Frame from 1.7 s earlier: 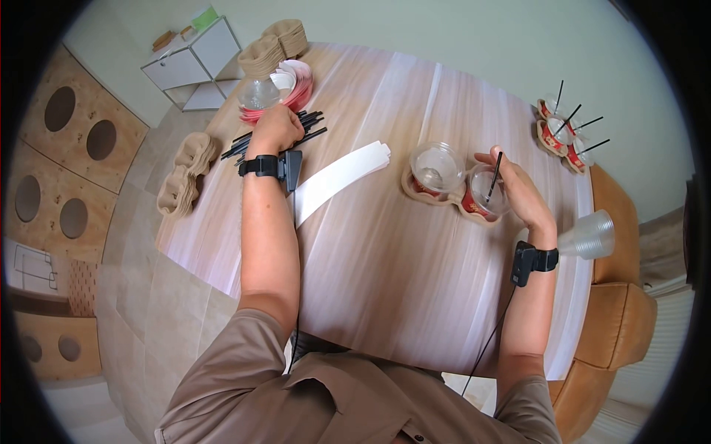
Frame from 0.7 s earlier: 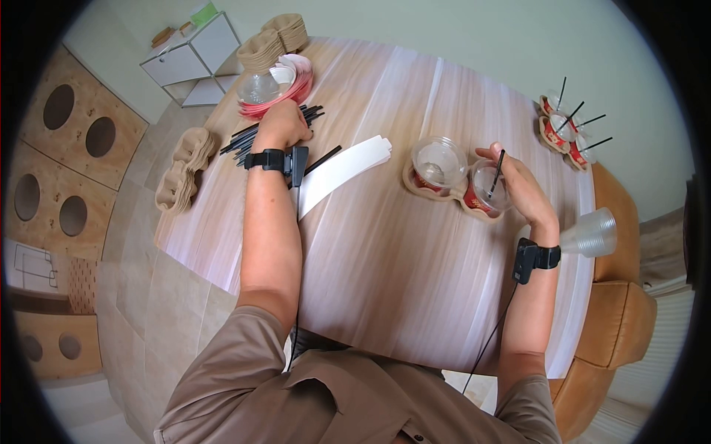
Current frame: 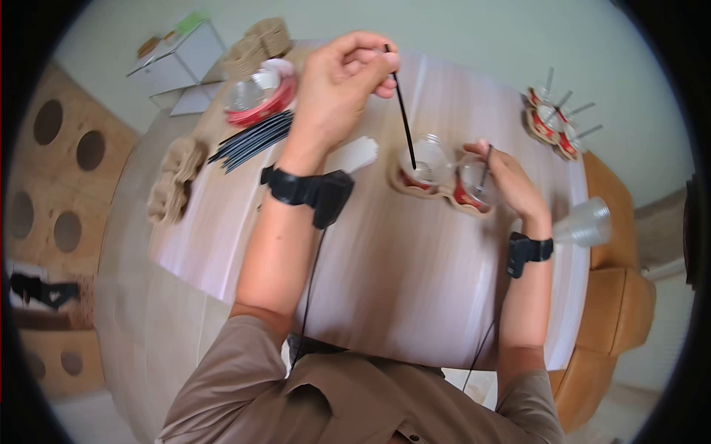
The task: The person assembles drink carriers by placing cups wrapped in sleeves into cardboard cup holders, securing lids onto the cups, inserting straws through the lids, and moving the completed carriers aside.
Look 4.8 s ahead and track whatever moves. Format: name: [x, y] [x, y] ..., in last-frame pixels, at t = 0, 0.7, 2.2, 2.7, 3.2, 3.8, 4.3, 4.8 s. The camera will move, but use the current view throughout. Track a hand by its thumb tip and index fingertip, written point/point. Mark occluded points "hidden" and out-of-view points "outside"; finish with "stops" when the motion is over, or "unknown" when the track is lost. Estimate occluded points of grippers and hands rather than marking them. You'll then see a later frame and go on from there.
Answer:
black straw: [401, 108] [417, 107] [430, 146] [428, 145] [431, 133] [537, 126] [555, 134] [562, 138]
cardboard carrier with two lidded cups: [447, 182] [447, 182] [447, 182] [447, 182] [454, 163] [539, 161] [556, 166] [562, 169]
left hand: [394, 56]/[395, 53] [406, 64]/[408, 60] [430, 123]/[419, 122] [421, 148]/[420, 113] [430, 176]/[433, 127] [536, 161]/[527, 126] [553, 164]/[533, 119] [563, 163]/[544, 120]
right hand: [484, 142]/[471, 154] [482, 138]/[465, 153] [479, 141]/[468, 153] [480, 143]/[471, 150] [449, 208]/[447, 216] [405, 229]/[420, 233] [405, 232]/[415, 231] [407, 232]/[410, 216]

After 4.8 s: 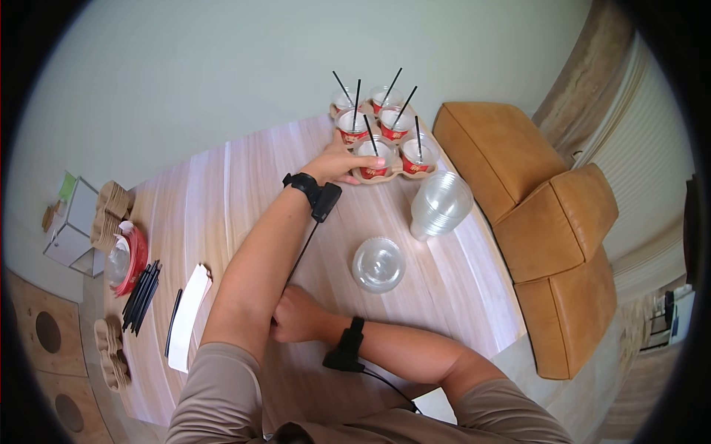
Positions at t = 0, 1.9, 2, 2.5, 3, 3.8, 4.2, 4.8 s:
stack of clear plastic cups: [440, 204] [461, 240] [454, 241] [445, 246] stops
brown cardboard two-cup holder: [110, 351] [110, 351] [110, 351] [110, 351] [103, 353] [226, 291] [238, 263] [237, 265]
left hand: [383, 161]/[353, 128] [479, 212]/[474, 219] [456, 223]/[441, 206] [110, 322]/[84, 309] [108, 330]/[93, 321] [218, 252]/[239, 241] [206, 257]/[223, 255] [201, 257]/[217, 255]
right hand: [264, 325]/[259, 312] [273, 294]/[253, 298] [272, 317]/[259, 308] [259, 314]/[277, 318] [264, 311]/[282, 314] [251, 237]/[247, 245] [275, 211]/[268, 223] [276, 219]/[271, 229]

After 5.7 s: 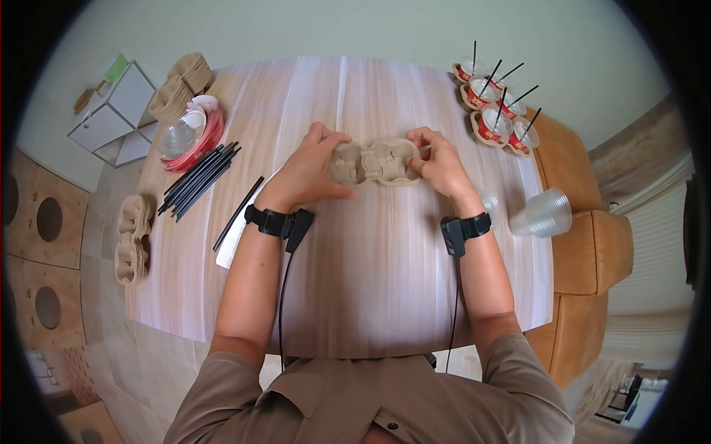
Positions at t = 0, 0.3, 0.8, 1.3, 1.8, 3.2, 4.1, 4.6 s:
brown cardboard two-cup holder: [370, 163] [369, 156] [369, 155] [367, 152] stops
clear plastic cup: hidden hidden [552, 207] [553, 208] [484, 166] [380, 159] [369, 180] [369, 180]
red sleeve with gold characters: [234, 236] [234, 236] [244, 223] [255, 209] [266, 196] [301, 163] [372, 183] [365, 212]
left hand: [347, 194]/[352, 147] [344, 187]/[348, 136] [343, 185]/[346, 138] [341, 180]/[339, 125] [282, 209]/[265, 171] [257, 144]/[274, 98] [303, 162]/[304, 158] [301, 201]/[303, 197]
right hand: [408, 163]/[408, 139] [500, 129]/[499, 112] [554, 202]/[556, 192] [567, 200]/[566, 199] [510, 142]/[514, 151] [397, 136]/[385, 141] [406, 188]/[407, 187] [424, 209]/[422, 202]

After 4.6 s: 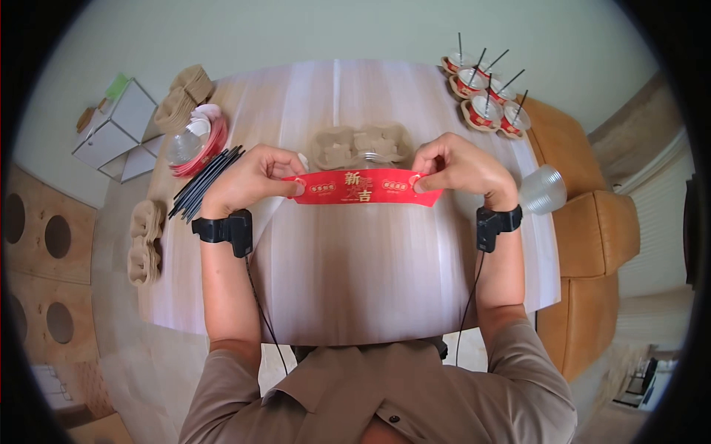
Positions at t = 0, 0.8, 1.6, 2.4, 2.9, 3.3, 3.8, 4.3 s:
brown cardboard two-cup holder: [361, 147] [361, 147] [361, 147] [361, 147] [361, 147] [361, 147] [361, 149] [376, 173]
clear plastic cup: [367, 162] [367, 162] [365, 204] [358, 212] [359, 205] [366, 202] [399, 178] [409, 165]
red sleeve with gold characters: [359, 186] [359, 206] [337, 208] [352, 210] [355, 203] [361, 203] [390, 195] [401, 180]
left hand: [303, 190]/[305, 188] [302, 208]/[306, 203] [316, 193]/[316, 190] [344, 193]/[346, 196] [345, 171]/[357, 171] [358, 180]/[359, 201] [340, 172]/[345, 163] [341, 198]/[356, 193]
right hand: [419, 190]/[417, 185] [415, 202]/[418, 204] [385, 195]/[391, 192] [363, 197]/[355, 187] [367, 186]/[362, 179] [369, 183]/[366, 174] [404, 164]/[403, 155] [419, 150]/[421, 144]

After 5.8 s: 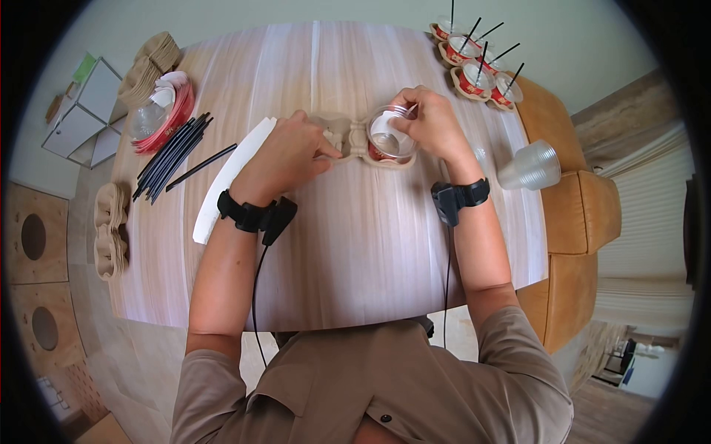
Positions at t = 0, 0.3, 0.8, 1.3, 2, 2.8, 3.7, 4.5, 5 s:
brown cardboard two-cup holder: [359, 140] [360, 140] [354, 114] [337, 112] [330, 117] stops
clear plastic cup: [391, 133] [391, 132] [378, 98] stops
red sleeve with gold characters: [384, 151] [386, 150] [373, 113] stops
clear plastic cup: hidden hidden hidden hidden [539, 163] [552, 158] [381, 140] [381, 153] [378, 152]
red sleeve with cartoon print: [229, 175] [229, 175] [229, 175] [238, 163] [250, 148] [224, 136] [342, 118] [350, 122] [353, 119]
left hand: [321, 163]/[337, 156] [322, 165]/[338, 156] [324, 144]/[332, 128] [305, 130]/[306, 108] [263, 162]/[251, 133] [225, 122]/[232, 91] [290, 97]/[299, 90] [298, 106]/[309, 96] [301, 104]/[314, 97]
right hand: [399, 121]/[396, 110] [395, 120]/[393, 112] [475, 138]/[473, 130] [466, 141]/[464, 137] [549, 147]/[549, 139] [578, 147]/[576, 151] [394, 130]/[403, 137] [401, 129]/[408, 139] [412, 150]/[421, 154]

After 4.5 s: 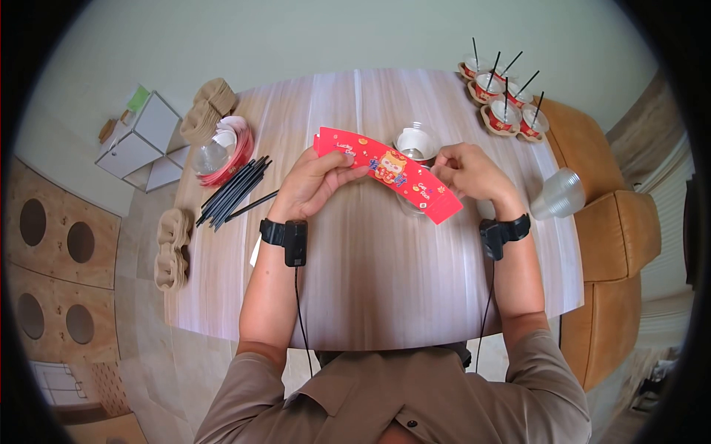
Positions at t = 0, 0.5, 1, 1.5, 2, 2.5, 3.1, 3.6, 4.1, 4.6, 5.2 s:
red sleeve with cartoon print: [390, 169] [392, 166] [391, 189] [387, 206] [391, 219] [388, 215] [388, 212] [387, 211] [388, 212] [386, 214] [394, 207]
left hand: [347, 155]/[355, 146] [349, 153]/[360, 147] [346, 198]/[348, 197] [347, 215]/[351, 208] [354, 223]/[353, 218] [354, 219]/[353, 215] [356, 215]/[353, 213] [357, 215]/[351, 215] [358, 215]/[353, 215] [355, 214]/[350, 214] [361, 214]/[354, 213]
right hand: [436, 171]/[443, 179] [444, 190]/[453, 193] [453, 188]/[457, 191] [447, 204]/[455, 209] [445, 218]/[450, 221] [440, 205]/[446, 216] [439, 158]/[449, 199] [422, 178]/[442, 194] [437, 184]/[446, 189] [437, 187]/[445, 188] [439, 179]/[444, 184]

